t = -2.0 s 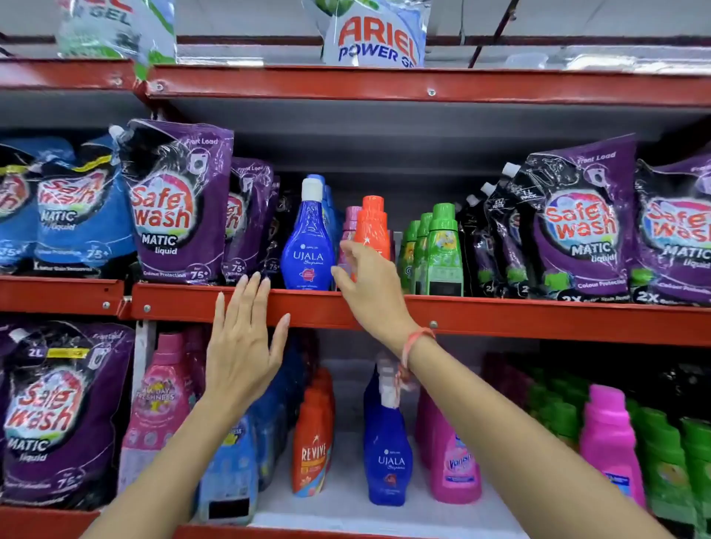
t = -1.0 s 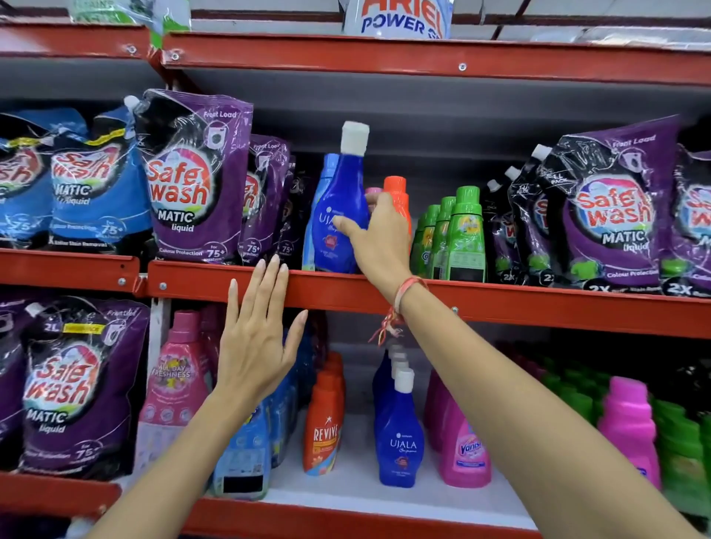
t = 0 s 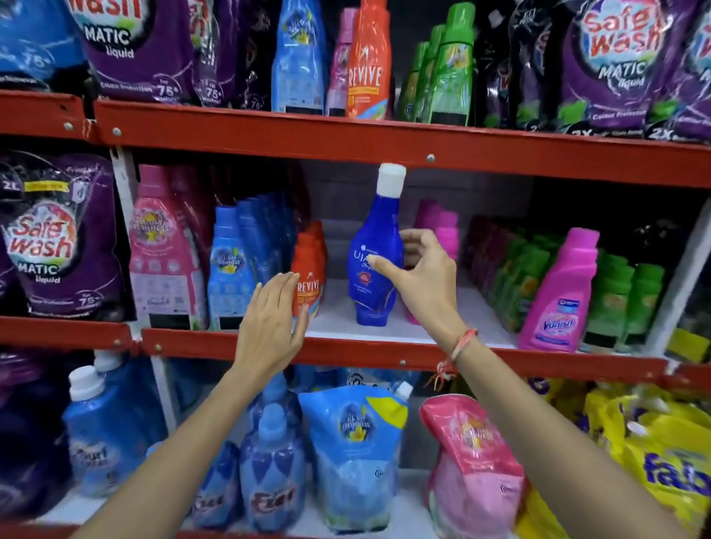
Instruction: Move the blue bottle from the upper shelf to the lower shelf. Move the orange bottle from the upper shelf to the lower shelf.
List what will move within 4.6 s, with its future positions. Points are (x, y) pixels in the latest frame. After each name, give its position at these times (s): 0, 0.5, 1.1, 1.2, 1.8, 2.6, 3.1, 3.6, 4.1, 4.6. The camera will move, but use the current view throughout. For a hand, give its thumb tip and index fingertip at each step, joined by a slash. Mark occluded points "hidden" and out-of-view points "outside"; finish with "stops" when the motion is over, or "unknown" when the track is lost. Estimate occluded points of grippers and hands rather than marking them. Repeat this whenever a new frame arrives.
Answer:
dark blue Ujala bottle with white cap: (378, 244) (385, 294) (384, 293) (384, 295) (385, 288) stops
orange Revive bottle: (369, 61) (369, 61) (369, 61) (369, 61) (369, 61) (383, 52) (411, 81) (346, 238) (317, 286) (314, 294)
left hand: (305, 309)/(294, 280) (307, 328)/(292, 310) (307, 329)/(289, 324) (307, 330)/(289, 324) (305, 323)/(284, 335) (312, 323)/(283, 333) (322, 338)/(289, 323) (323, 359)/(287, 343) (322, 365)/(289, 335) (322, 357)/(289, 337)
right hand: (370, 257)/(396, 238) (374, 305)/(400, 293) (374, 307)/(398, 294) (375, 308)/(397, 294) (398, 105)/(409, 90) (368, 87)/(383, 82) (392, 123)/(411, 106) (335, 266)/(353, 244) (307, 305)/(328, 290) (304, 314)/(324, 299)

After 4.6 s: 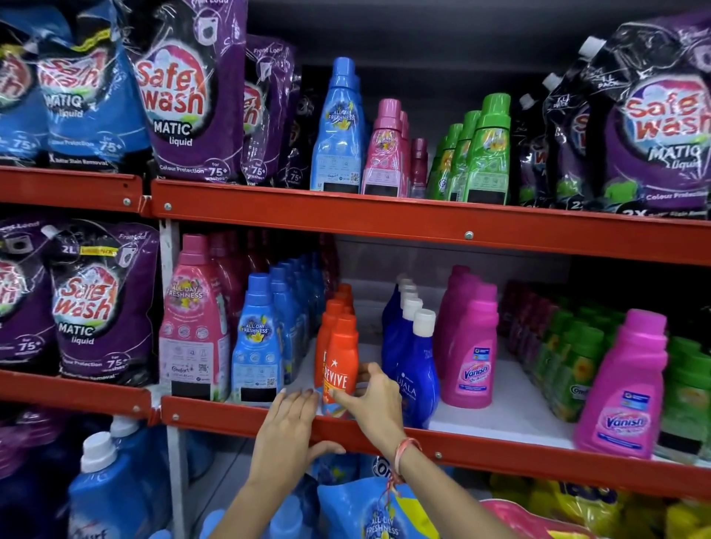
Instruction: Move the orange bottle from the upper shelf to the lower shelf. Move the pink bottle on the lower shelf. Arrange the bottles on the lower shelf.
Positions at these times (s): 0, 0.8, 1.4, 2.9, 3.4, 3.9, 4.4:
pink Vanish bottle: (627, 388) (627, 388) (628, 382) (495, 369) stops
left hand: (347, 445)/(311, 414) (349, 449)/(316, 416) (351, 443)/(314, 413) (319, 367)/(316, 367) (301, 345)/(337, 370) (299, 355)/(327, 369) (382, 356)/(402, 372)
right hand: (329, 391)/(351, 373) (535, 400)/(542, 392) (585, 397)/(659, 408) (390, 373)/(380, 374) (350, 366)/(344, 383) (344, 365)/(332, 387) (441, 381)/(428, 381)

